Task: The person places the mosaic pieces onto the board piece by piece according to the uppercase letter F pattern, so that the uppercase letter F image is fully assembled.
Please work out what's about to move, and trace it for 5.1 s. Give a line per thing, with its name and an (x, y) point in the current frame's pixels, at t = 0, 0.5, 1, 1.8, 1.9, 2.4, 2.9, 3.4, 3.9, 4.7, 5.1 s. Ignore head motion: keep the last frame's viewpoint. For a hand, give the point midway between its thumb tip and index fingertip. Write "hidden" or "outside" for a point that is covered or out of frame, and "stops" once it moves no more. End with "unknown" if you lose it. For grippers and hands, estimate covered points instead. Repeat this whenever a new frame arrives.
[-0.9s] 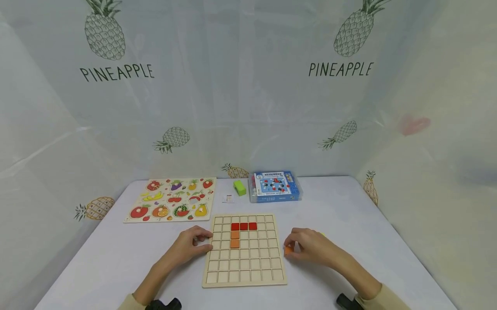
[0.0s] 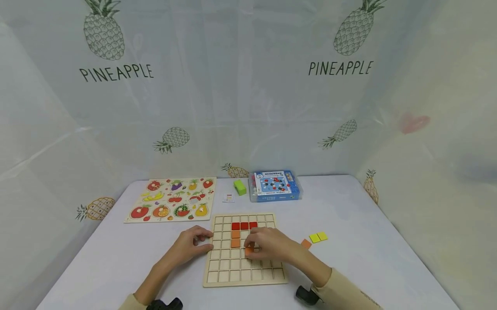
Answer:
orange square tile: (248, 251) (238, 251) stops
right hand: (247, 256) (235, 256) (232, 258) (236, 257) (240, 256) (275, 252) (307, 249) (313, 249) (309, 248) (306, 250) (303, 248)

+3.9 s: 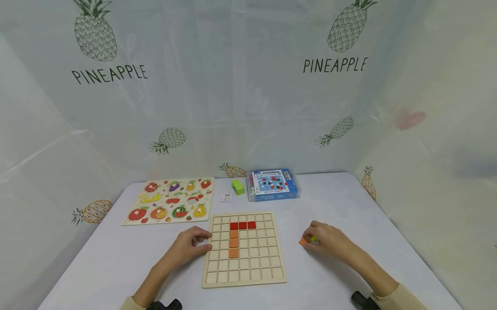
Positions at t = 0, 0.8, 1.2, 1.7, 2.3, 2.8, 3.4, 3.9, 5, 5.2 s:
orange square tile: (304, 242) (301, 243) (299, 242) (284, 241) (264, 246) (248, 255) (234, 262) stops
right hand: (307, 247) (304, 248) (302, 247) (286, 246) (263, 252) (247, 260) (232, 267) (231, 270) (277, 247) (295, 243)

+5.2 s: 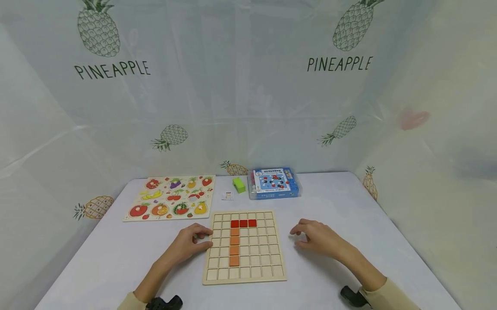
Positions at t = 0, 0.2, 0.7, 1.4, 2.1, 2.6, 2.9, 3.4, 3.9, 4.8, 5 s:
yellow square tile: (314, 235) (314, 235) (315, 236) (315, 237) (314, 237) (302, 234) (289, 234) (262, 237) (247, 239) (243, 240) (244, 240)
right hand: (296, 243) (306, 241) (317, 242) (318, 242) (317, 242) (305, 238) (291, 239) (263, 242) (247, 243) (243, 244) (246, 242)

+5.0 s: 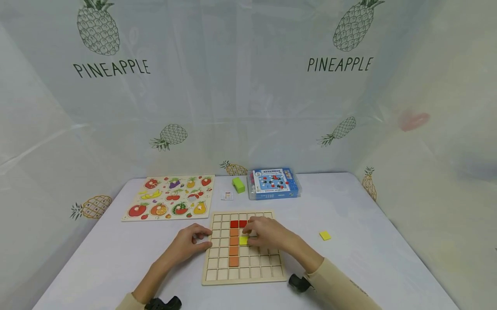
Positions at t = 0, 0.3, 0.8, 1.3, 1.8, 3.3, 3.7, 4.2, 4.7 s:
yellow square tile: (325, 235) (325, 235) (325, 235) (325, 235) (324, 235) (298, 230) (271, 232) (255, 236) hidden
right hand: (246, 242) (258, 238) (286, 233) (318, 235) (328, 238) (301, 235) (272, 238) (255, 241) unknown

